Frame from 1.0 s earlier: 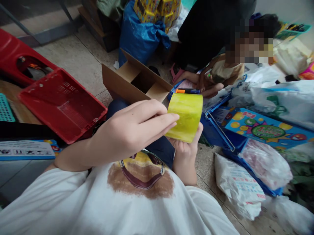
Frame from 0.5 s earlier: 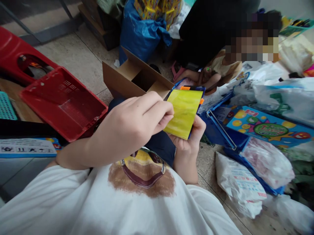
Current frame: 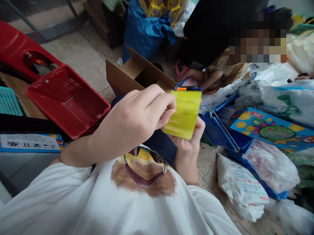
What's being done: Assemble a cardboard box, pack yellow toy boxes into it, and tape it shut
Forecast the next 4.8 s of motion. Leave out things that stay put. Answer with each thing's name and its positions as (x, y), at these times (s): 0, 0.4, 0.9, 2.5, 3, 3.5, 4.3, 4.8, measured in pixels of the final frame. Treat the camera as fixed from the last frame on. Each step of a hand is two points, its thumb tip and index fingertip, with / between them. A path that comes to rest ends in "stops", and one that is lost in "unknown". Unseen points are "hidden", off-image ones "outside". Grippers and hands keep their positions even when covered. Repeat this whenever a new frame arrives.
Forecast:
yellow tape roll in orange dispenser: (184, 113) (189, 112) (187, 110) hidden hidden hidden (190, 111) (190, 112)
left hand: (174, 109)/(170, 109) (163, 120)/(178, 118) (161, 117)/(167, 116) (161, 115)/(169, 116) (153, 109)/(170, 115) (158, 113)/(152, 115) (171, 119)/(180, 119) (167, 115)/(173, 117)
right hand: (182, 119)/(182, 113) (187, 117)/(186, 109) (185, 117)/(189, 110) unknown

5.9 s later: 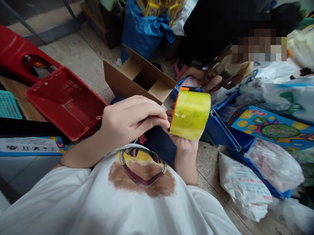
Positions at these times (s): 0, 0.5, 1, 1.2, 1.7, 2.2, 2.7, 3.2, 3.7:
yellow tape roll in orange dispenser: (190, 114) (185, 109) (178, 103) (173, 112) (173, 121) (172, 125) (154, 120) (147, 117) (153, 119)
left hand: (171, 121)/(167, 122) (154, 107)/(164, 109) (198, 130)/(184, 109) (192, 137)/(177, 115) (202, 153)/(177, 120) (188, 161)/(171, 125) (160, 144)/(153, 130) (154, 135)/(147, 127) (165, 143)/(154, 125)

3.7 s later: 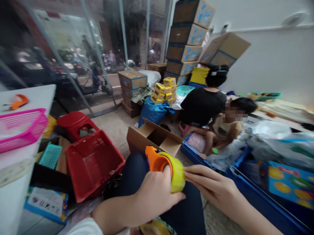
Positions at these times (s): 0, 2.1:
left hand: (181, 197)/(169, 177) (183, 195)/(167, 170)

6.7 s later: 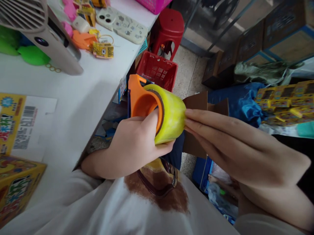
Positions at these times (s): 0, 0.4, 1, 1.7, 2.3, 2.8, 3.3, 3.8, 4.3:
yellow tape roll in orange dispenser: (158, 112) (161, 113) (163, 114) (178, 117) (180, 124) (176, 117) (177, 120) (183, 130) (181, 125)
left hand: (167, 133)/(161, 120) (164, 134)/(161, 122) (168, 135)/(158, 126) (172, 144)/(165, 139) (176, 150)/(168, 141) (177, 142)/(170, 134) (176, 144)/(173, 132) (181, 154)/(177, 145) (182, 152)/(174, 144)
right hand: (201, 136)/(182, 124) (188, 132)/(177, 125) (193, 132)/(183, 126) (213, 145)/(200, 139) (222, 149)/(218, 138) (204, 169)/(190, 159) (212, 165)/(190, 152) (224, 165)/(196, 156) (209, 145)/(217, 135)

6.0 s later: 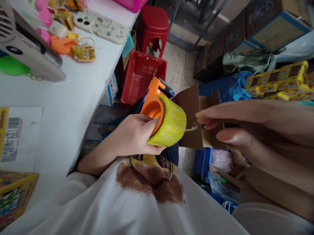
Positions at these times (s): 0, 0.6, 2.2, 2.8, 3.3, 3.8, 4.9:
left hand: (162, 142)/(160, 132) (163, 142)/(158, 131) (165, 143)/(160, 135) (164, 142)/(160, 135) (162, 141)/(158, 136) (162, 145)/(157, 138) (162, 146)/(160, 138)
right hand: (213, 132)/(199, 116) (200, 133)/(190, 126) unknown

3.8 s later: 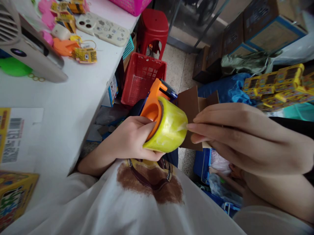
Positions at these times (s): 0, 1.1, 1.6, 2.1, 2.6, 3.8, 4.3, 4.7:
yellow tape roll in orange dispenser: (164, 122) (165, 123) (170, 122) (164, 115) (160, 112) (157, 111) (146, 115) (146, 116)
left hand: (163, 146)/(158, 139) (163, 146)/(161, 139) (170, 146)/(158, 142) (169, 137)/(160, 130) (167, 138)/(160, 131) (165, 136)/(159, 128) (157, 133)/(150, 131) (156, 137)/(146, 134)
right hand: (205, 134)/(189, 131) (197, 129)/(185, 128) (195, 130)/(194, 131) (187, 153)/(173, 143) (171, 149)/(161, 145) (181, 146)/(163, 142) (176, 136)/(164, 133) (173, 137)/(163, 134)

